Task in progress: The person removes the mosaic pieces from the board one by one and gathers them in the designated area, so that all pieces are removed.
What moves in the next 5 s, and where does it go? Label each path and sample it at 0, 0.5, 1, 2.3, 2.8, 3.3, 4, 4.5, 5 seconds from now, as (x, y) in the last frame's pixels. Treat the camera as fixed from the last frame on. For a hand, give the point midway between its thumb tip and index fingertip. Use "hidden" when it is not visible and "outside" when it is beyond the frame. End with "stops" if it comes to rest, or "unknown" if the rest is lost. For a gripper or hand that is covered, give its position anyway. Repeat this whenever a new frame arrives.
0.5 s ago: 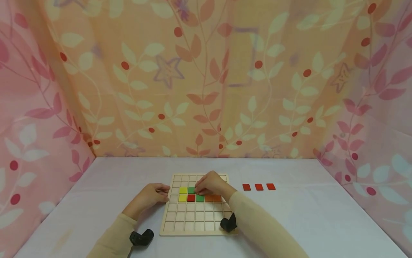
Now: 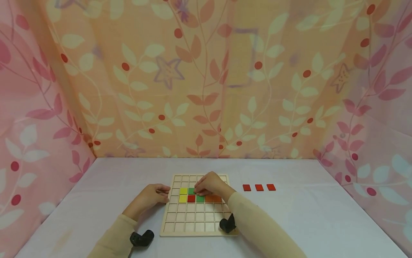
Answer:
green square tile: (192, 191) (192, 191) (192, 192) (207, 186) (220, 187) (229, 186) (247, 185) (261, 184) (274, 184)
right hand: (192, 190) (192, 190) (192, 190) (208, 185) (221, 185) (230, 185) (248, 183) (262, 182) (276, 183)

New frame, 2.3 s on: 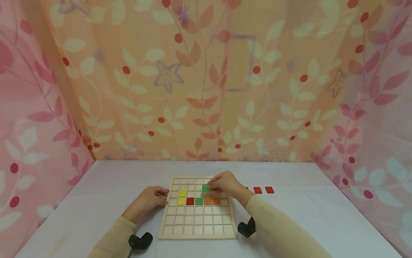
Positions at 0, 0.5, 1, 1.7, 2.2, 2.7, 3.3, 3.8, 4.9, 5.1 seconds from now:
green square tile: (206, 188) (219, 189) (228, 189) (246, 187) (260, 186) (272, 186) (281, 188) stops
right hand: (207, 187) (219, 187) (229, 187) (247, 185) (261, 184) (274, 185) (283, 186) stops

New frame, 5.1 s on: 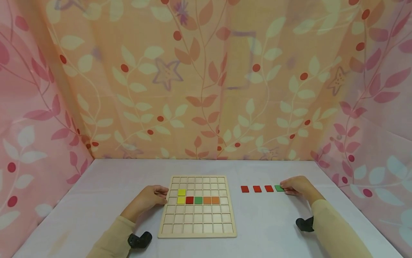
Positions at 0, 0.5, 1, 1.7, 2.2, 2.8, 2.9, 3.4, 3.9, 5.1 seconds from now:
right hand: (281, 186) (278, 178) (249, 179) (228, 180) (214, 182) (199, 186) (197, 186) (189, 187) (184, 190) (182, 192)

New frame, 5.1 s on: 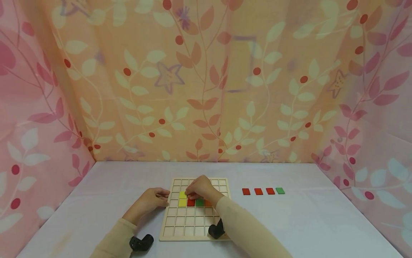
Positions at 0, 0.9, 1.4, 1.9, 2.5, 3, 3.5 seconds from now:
yellow square tile: (183, 195) (187, 192) (203, 190) (212, 192) (228, 189) (242, 189) (256, 188)
right hand: (184, 194) (187, 190) (204, 188) (213, 190) (230, 187) (244, 187) (258, 186)

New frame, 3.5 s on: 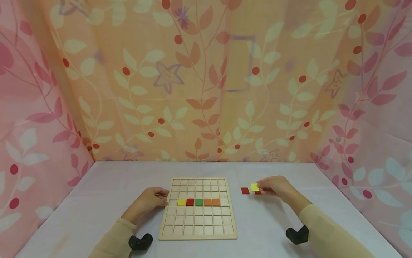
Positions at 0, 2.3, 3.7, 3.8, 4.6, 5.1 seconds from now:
yellow square tile: (255, 187) hidden hidden (289, 188) stops

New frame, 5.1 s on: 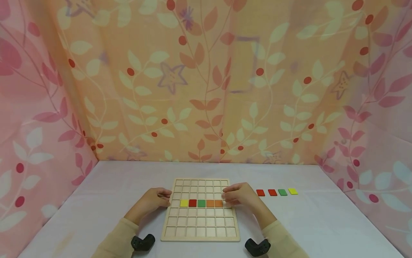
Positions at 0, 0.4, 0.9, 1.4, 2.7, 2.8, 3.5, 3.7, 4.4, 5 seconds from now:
orange square tile: (219, 204) (219, 204) (219, 204) (218, 204) (218, 203) (218, 203) (224, 200) (232, 198) (247, 202) (251, 204)
right hand: (222, 195) (219, 200) (219, 203) (219, 204) (219, 202) (220, 202) (226, 198) (233, 198) (249, 201) (252, 202)

